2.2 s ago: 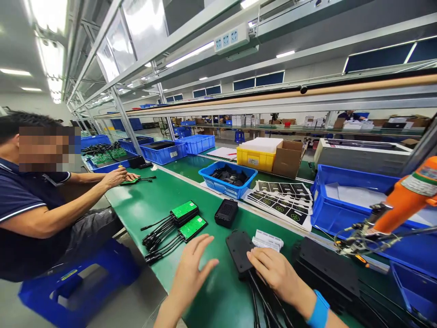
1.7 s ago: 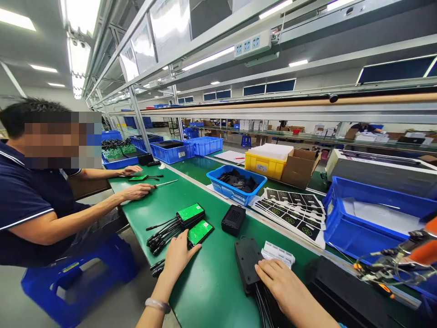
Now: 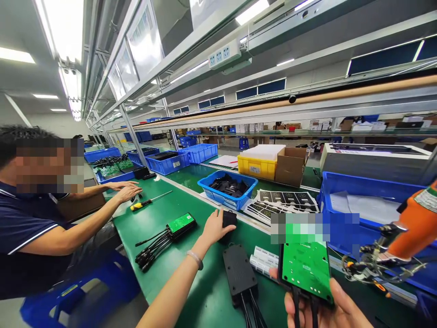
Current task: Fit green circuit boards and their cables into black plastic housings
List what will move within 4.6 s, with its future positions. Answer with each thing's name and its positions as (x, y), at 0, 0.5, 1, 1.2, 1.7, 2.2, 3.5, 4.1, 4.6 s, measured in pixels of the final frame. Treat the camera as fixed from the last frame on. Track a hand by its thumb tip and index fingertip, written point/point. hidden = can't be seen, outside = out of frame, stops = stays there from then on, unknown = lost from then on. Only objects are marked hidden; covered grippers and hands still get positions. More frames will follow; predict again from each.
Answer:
green circuit board in black shell with cables: hidden (283, 269) (262, 315) outside outside (256, 306) outside (258, 327) outside
black plastic housing cover: (228, 220) (217, 241) (237, 299) (238, 301) (236, 313) hidden hidden hidden hidden
left hand: (232, 225)/(227, 213) (217, 236)/(219, 232) (235, 308)/(236, 264) outside/(235, 269) outside/(230, 272) (250, 321)/(244, 280) outside/(267, 327) outside/(262, 321) outside

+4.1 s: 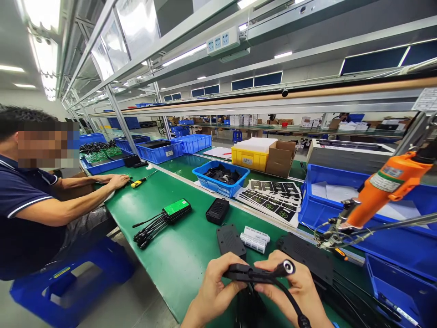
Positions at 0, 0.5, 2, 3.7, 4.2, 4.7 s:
green circuit board in black shell with cables: (246, 273) (239, 288) (237, 303) (229, 291) (230, 300) (228, 297)
left hand: (248, 282)/(249, 274) (235, 291)/(239, 277) (228, 317)/(235, 299) (210, 275)/(227, 261) (214, 283)/(226, 283) (214, 269)/(223, 262)
right hand: (256, 282)/(256, 272) (244, 293)/(245, 280) unknown

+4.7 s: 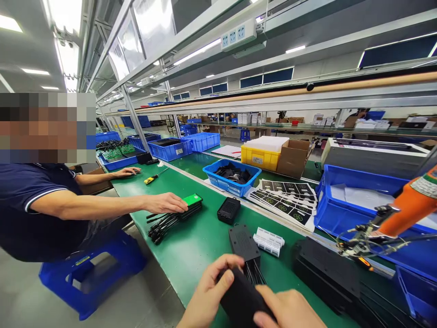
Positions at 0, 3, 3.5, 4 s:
green circuit board in black shell with cables: (244, 299) (242, 240) stops
left hand: (232, 270)/(239, 263) (232, 206)/(235, 210) (228, 208)/(235, 204) (237, 210)/(226, 192)

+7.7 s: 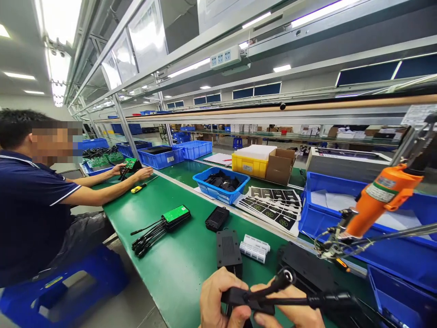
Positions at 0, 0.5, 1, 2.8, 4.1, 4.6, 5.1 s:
green circuit board in black shell with cables: (244, 299) (227, 244) (229, 243) (190, 221) stops
green circuit board in black shell with cables: (176, 213) (176, 213) (176, 213) (178, 213) hidden (309, 239) (330, 251)
black plastic housing cover: hidden (227, 242) (229, 241) (190, 220) stops
black plastic housing cover: (217, 218) (217, 218) (217, 218) (217, 218) hidden hidden (230, 229)
left hand: (247, 317)/(243, 288) (199, 239)/(203, 225) (225, 241)/(226, 236) (181, 212)/(181, 214) (231, 185)/(229, 182) (230, 217)/(227, 210) (231, 234)/(224, 218)

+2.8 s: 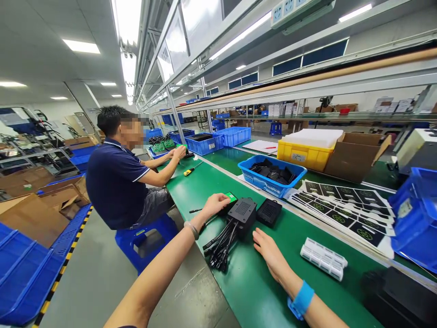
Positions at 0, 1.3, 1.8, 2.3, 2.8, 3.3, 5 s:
green circuit board in black shell with cables: (228, 199) hidden outside hidden hidden outside outside
black plastic housing cover: (268, 211) hidden hidden (285, 224) (284, 223) (317, 276) hidden
left hand: (232, 198)/(231, 200) (284, 175)/(281, 172) (284, 211)/(278, 203) (285, 230)/(275, 211) (290, 234)/(269, 206) (311, 258)/(311, 254) (329, 308)/(307, 287)

